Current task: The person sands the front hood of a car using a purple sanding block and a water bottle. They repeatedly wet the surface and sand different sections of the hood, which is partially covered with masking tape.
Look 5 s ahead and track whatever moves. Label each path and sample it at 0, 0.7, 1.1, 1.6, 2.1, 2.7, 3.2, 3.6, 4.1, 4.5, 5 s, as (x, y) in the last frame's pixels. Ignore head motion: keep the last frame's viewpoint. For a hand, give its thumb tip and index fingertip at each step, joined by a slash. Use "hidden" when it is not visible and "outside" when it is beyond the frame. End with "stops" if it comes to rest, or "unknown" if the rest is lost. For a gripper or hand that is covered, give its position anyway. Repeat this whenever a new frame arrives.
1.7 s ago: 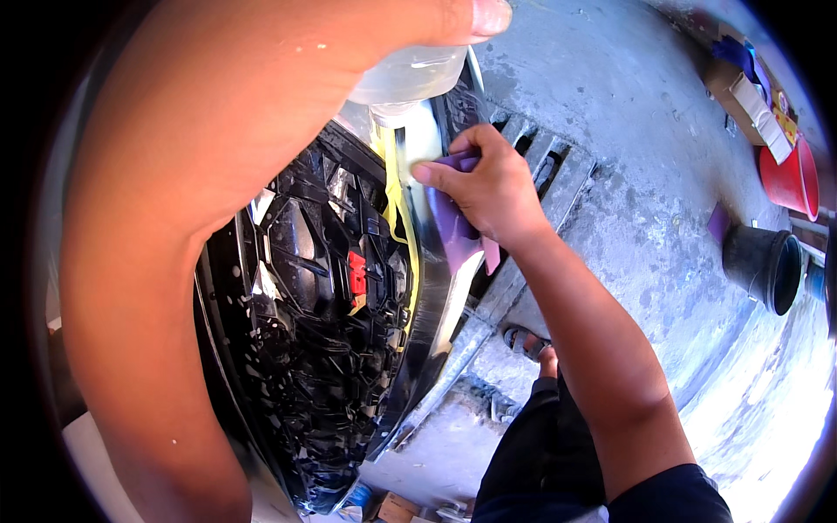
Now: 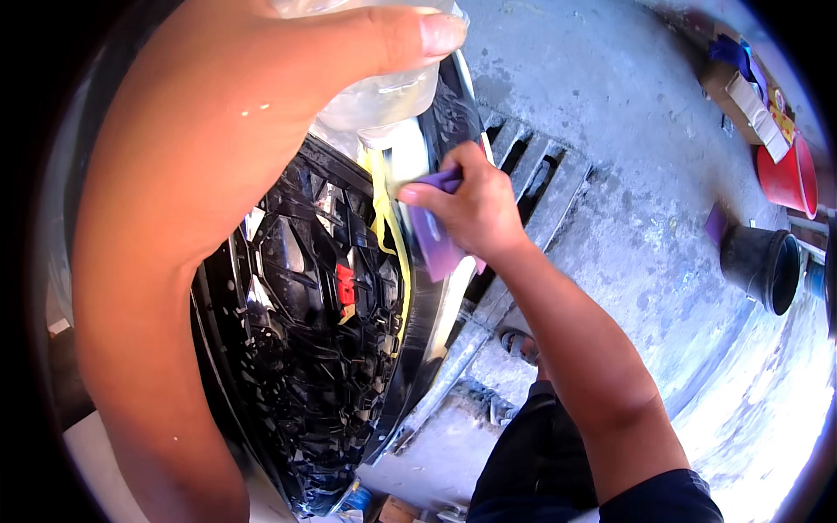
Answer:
clear plastic water bottle: hidden hidden hidden hidden (386, 93) (359, 23) outside outside outside (360, 4) (352, 9)
purple sandpaper sheet: (437, 229) (447, 230) (442, 218) (442, 245) (439, 230) (439, 220) (444, 229) (479, 258) (510, 300) (511, 343) (486, 291)
right hand: (402, 194)/(453, 179) (406, 199)/(455, 180) (399, 197)/(450, 173) (394, 219)/(447, 190) (402, 199)/(450, 179) (399, 183)/(442, 169) (391, 195)/(438, 169) (433, 227)/(472, 182) (397, 295)/(407, 220) (412, 326)/(428, 263) (428, 317)/(452, 247)

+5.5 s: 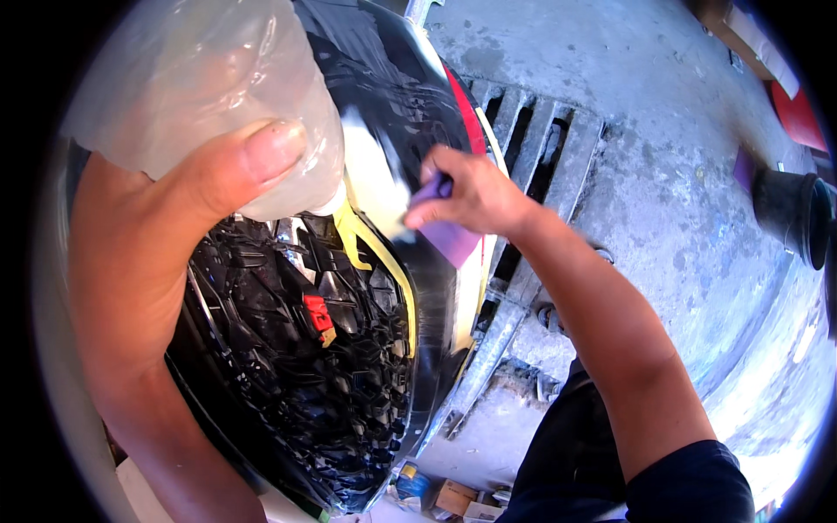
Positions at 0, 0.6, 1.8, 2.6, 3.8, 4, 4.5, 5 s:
clear plastic water bottle: (209, 92) (202, 86) (141, 74) (491, 343) (523, 338) (532, 328) (552, 349) (537, 391)
purple sandpaper sheet: (447, 229) (438, 209) hidden (565, 402) (611, 405) (610, 387) (632, 416) (624, 447)
left hand: (192, 175)/(177, 112) (199, 142)/(174, 95) (199, 101)/(180, 46) (462, 343)/(458, 282) (398, 137)/(364, 74) (420, 155)/(391, 93) (393, 155)/(371, 100) (419, 214)/(380, 167)
right hand: (410, 231)/(433, 189) (398, 217)/(420, 171) (402, 308)/(427, 217) (512, 368)/(488, 288) (557, 366)/(499, 281) (558, 355)/(511, 277) (589, 382)/(518, 302) (574, 424)/(522, 339)

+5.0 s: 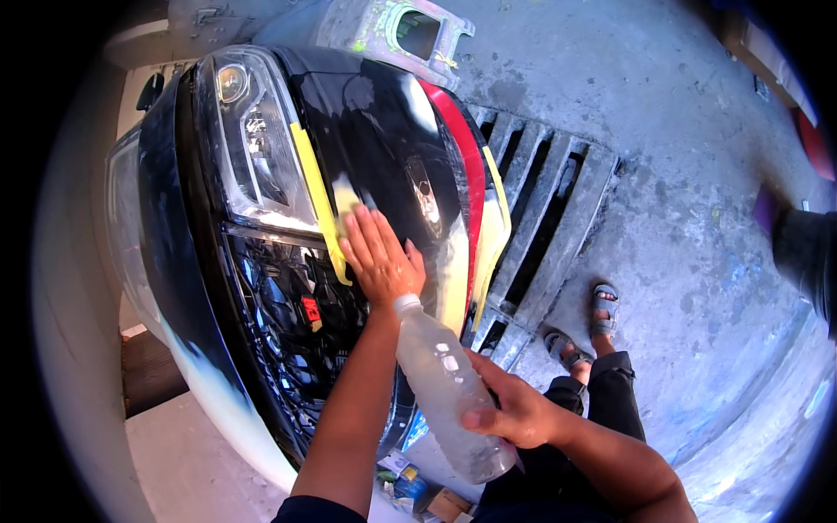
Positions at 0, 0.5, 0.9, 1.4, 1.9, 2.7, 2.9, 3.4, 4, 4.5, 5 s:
clear plastic water bottle: (450, 391) (451, 411) (445, 432) (442, 411) (433, 372) (453, 370) (465, 364) (479, 333) (509, 367) (518, 376) hidden
purple sandpaper sheet: (518, 460) (501, 465) (490, 483) (490, 472) (490, 440) (510, 431) (517, 424) (534, 399) (562, 414) (583, 418) (603, 421)
left hand: (407, 244)/(374, 209) (453, 314)/(418, 285) (445, 275)/(403, 247) (453, 317)/(414, 292) (390, 183)/(351, 140) (400, 193)/(366, 144) (412, 191)/(381, 140) (421, 178)/(405, 132) (459, 287)/(461, 245) (474, 333)/(495, 323) (554, 395)/(558, 381)
right hand: (463, 420)/(456, 351) (454, 433)/(460, 374) (451, 456)/(454, 393) (446, 437)/(452, 373) (441, 408)/(444, 326) (460, 400)/(460, 330) (472, 390)/(468, 325) (490, 357)/(483, 300) (514, 378)/(513, 337) (524, 417)/(539, 353) (613, 394)/(622, 361)

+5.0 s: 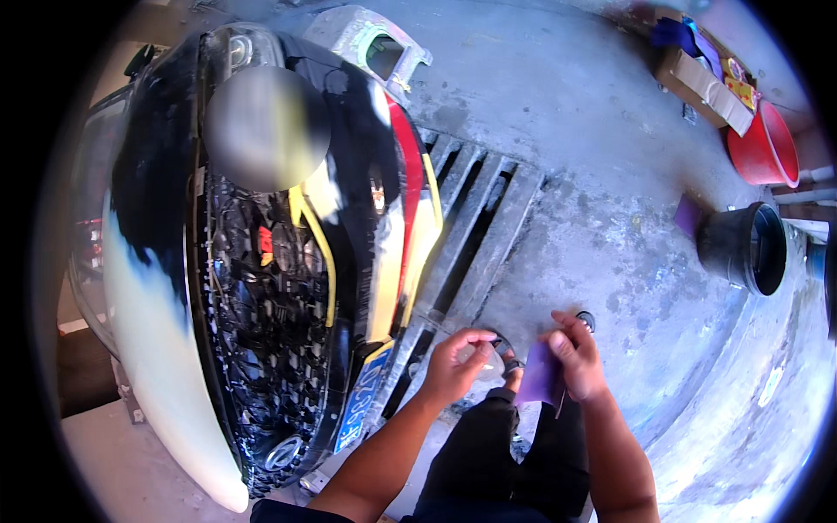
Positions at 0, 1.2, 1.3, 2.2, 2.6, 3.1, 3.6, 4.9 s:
clear plastic water bottle: hidden hidden (691, 262) (748, 252) hidden hidden hidden hidden
purple sandpaper sheet: (540, 374) (729, 266) (733, 269) (778, 271) (769, 275) (757, 252) (738, 233) (730, 231)
left hand: (487, 348)/(489, 335) (695, 285)/(689, 279) (714, 306)/(715, 274) (763, 310)/(774, 277) (783, 267)/(766, 257) (758, 250)/(754, 255) (740, 233)/(735, 237) (748, 237)/(730, 227)
right hand: (545, 340)/(549, 317) (741, 279)/(737, 266) (740, 277)/(734, 262) (775, 261)/(763, 249) (774, 270)/(773, 251) (764, 249)/(762, 239) (745, 269)/(747, 262) (748, 238)/(740, 220)

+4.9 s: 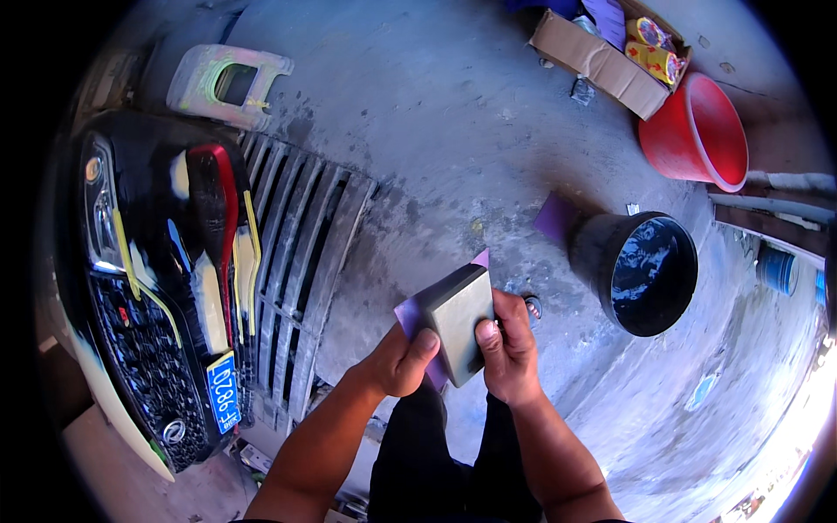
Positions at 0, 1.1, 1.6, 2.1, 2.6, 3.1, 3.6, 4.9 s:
purple sandpaper sheet: (416, 320) (308, 365) (304, 369) (297, 371) (293, 366) (295, 355) (310, 346) (235, 394)
gray rectangular sanding block: (459, 322) (337, 356) (331, 363) (326, 365) (317, 363) (320, 356) (328, 341) (248, 388)
left hand: (435, 339)/(460, 299) (321, 381)/(341, 334) (314, 385)/(333, 342) (311, 391)/(332, 343) (316, 385)/(326, 341) (306, 364)/(332, 366) (336, 362)/(342, 370) (237, 406)/(257, 380)
right hand: (478, 325)/(477, 293) (347, 405)/(332, 345) (340, 409)/(320, 352) (338, 408)/(318, 352) (331, 406)/(310, 352) (325, 349)/(328, 327) (330, 385)/(310, 343) (260, 423)/(234, 392)

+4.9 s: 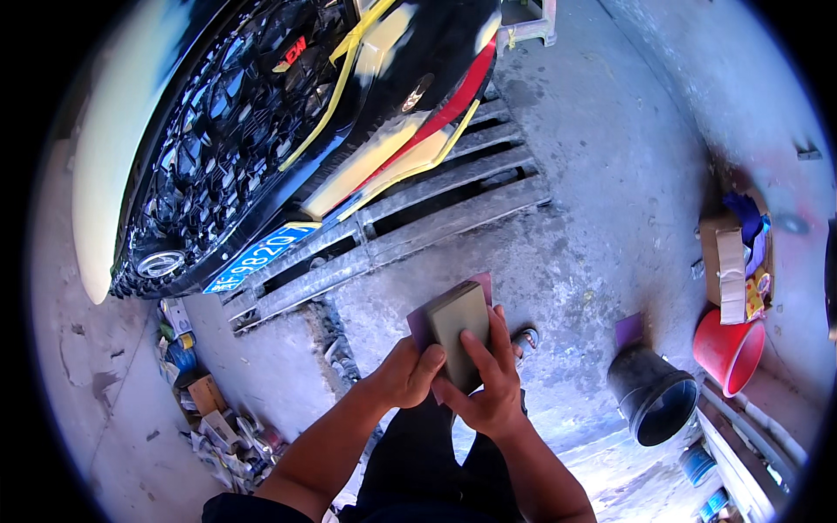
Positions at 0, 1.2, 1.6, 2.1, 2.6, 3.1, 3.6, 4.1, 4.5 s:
clear plastic water bottle: hidden (365, 341) (401, 317) (412, 260) (424, 203) (296, 129) (308, 129) (320, 128) (319, 126)
purple sandpaper sheet: (421, 324) (404, 312) (461, 308) (491, 317) (469, 217) (410, 176) (416, 107) (414, 112) (406, 125)
gray rectangular sanding block: (460, 332) (428, 319) (476, 311) (492, 317) (471, 217) (414, 183) (426, 114) (424, 118) (419, 126)
left hand: (442, 352)/(463, 326) (429, 346)/(428, 352) (466, 345)/(462, 331) (454, 327)/(476, 302) (378, 236)/(382, 190) (363, 155)/(366, 107) (372, 140)/(363, 91) (377, 145)/(363, 84) (375, 143)/(360, 84)
right hand: (438, 381)/(462, 334) (431, 355)/(426, 315) (463, 345)/(477, 303) (520, 312)/(487, 296) (467, 215)/(511, 191) (401, 180)/(427, 172) (407, 120)/(436, 104) (408, 125)/(434, 108) (400, 135)/(423, 118)

